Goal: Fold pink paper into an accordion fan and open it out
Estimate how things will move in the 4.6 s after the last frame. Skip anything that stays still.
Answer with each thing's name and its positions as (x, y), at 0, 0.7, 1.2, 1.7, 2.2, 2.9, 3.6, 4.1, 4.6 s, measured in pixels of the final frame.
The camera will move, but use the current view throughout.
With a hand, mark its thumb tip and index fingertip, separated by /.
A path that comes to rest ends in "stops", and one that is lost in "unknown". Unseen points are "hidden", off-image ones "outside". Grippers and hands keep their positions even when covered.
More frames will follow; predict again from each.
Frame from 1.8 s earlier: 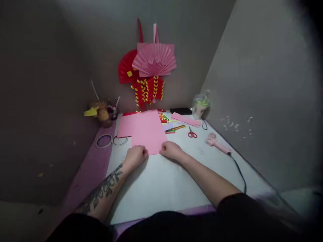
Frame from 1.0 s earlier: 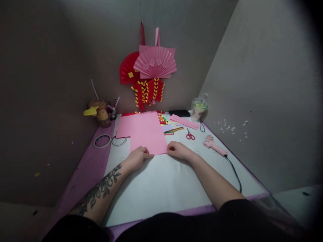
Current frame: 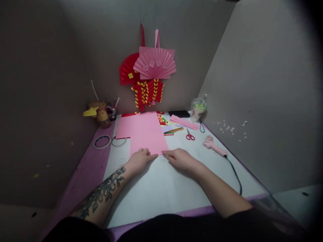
left hand: (149, 159)/(157, 156) (149, 160)/(158, 156) (149, 161)/(155, 157) (130, 162)/(129, 165) (125, 152)/(128, 151) (139, 162)/(146, 159) (146, 169)/(141, 160) (138, 168)/(136, 171) unknown
right hand: (168, 156)/(162, 153) (176, 157)/(176, 157) (165, 161)/(162, 156) (167, 160)/(167, 159) (168, 152)/(168, 155) (169, 153)/(165, 153) (154, 168)/(152, 156) (168, 160)/(169, 160) (174, 152)/(170, 152)

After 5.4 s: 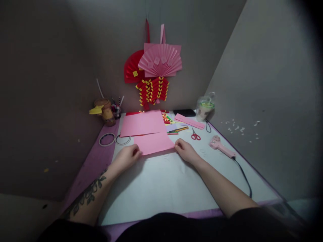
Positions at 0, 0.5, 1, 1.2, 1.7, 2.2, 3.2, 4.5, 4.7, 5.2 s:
pink paper sheet: (154, 143) (153, 145) (136, 129) (138, 143) (149, 143) (154, 144) (151, 145) stops
left hand: (143, 153)/(141, 156) (146, 153)/(147, 152) (128, 145)/(132, 137) (147, 155)/(151, 150) (148, 155)/(149, 155) (143, 153)/(143, 152) (153, 158)/(152, 158) (138, 158)/(139, 159) (146, 158)/(146, 159) (147, 155)/(146, 157)
right hand: (176, 146)/(176, 147) (174, 152)/(174, 150) (170, 158)/(168, 158) (165, 160)/(162, 160) (166, 150)/(166, 152) (170, 151)/(170, 154) (157, 156)/(157, 157) (169, 154)/(169, 156) (164, 156)/(164, 157) (163, 154)/(162, 156)

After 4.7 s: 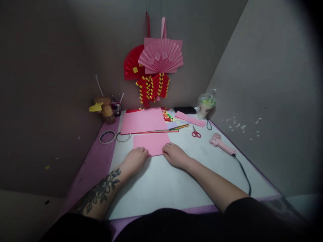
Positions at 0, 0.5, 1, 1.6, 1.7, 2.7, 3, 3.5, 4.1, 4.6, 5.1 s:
left hand: (146, 156)/(146, 156) (147, 152)/(146, 155) (147, 153)/(145, 155) (147, 153)/(145, 155) (148, 153)/(148, 154) (149, 157)/(157, 155) (148, 157)/(157, 155) (148, 158)/(161, 154) (149, 159)/(163, 154) (149, 156)/(159, 154) (143, 154)/(141, 156)
right hand: (165, 153)/(164, 154) (163, 151)/(163, 153) (163, 150)/(163, 153) (164, 151)/(163, 153) (164, 151)/(163, 152) (172, 151)/(171, 152) (173, 152)/(171, 152) (173, 149)/(173, 151) (178, 156)/(174, 155) (168, 160)/(159, 153) (167, 163)/(157, 154)

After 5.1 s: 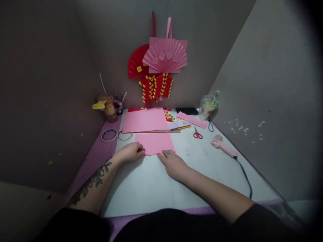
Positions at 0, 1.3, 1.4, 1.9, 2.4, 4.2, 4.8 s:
left hand: (144, 153)/(142, 155) (138, 153)/(134, 156) (138, 153)/(134, 156) (139, 154)/(135, 156) (134, 151)/(130, 155) (132, 152)/(132, 153) (153, 148)/(156, 150)
right hand: (168, 163)/(158, 153) (166, 166)/(154, 154) (164, 166)/(152, 155) (151, 163)/(142, 155) (148, 169)/(137, 158) (165, 152)/(164, 151) (162, 150)/(164, 151)

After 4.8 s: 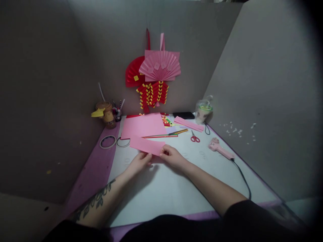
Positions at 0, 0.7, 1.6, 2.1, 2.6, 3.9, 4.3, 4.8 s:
pink paper sheet: (148, 146) (142, 150) (152, 145) (150, 144) (151, 145) (148, 147) stops
left hand: (152, 153)/(155, 155) (148, 160)/(153, 153) (144, 154)/(147, 151) (140, 153)/(141, 153) (137, 152)/(137, 152) (142, 157)/(142, 157) (148, 159)/(147, 161) (149, 159)/(147, 161)
right hand: (161, 155)/(162, 156) (153, 168)/(151, 165) (164, 151)/(164, 154) (176, 140)/(176, 142) (162, 150)/(163, 152) (159, 154)/(159, 156) (157, 158)/(156, 158) (156, 158)/(156, 158)

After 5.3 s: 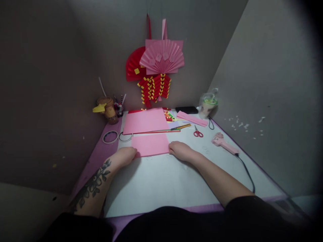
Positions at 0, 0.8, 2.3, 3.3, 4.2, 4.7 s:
left hand: (134, 156)/(134, 158) (151, 153)/(149, 155) (150, 154)/(148, 155) (145, 153)/(144, 156) (140, 154)/(137, 157) (132, 155)/(128, 157)
right hand: (171, 152)/(171, 153) (161, 154)/(161, 153) (157, 153)/(157, 155) (163, 151)/(163, 154) (169, 151)/(169, 153) (174, 150)/(174, 152)

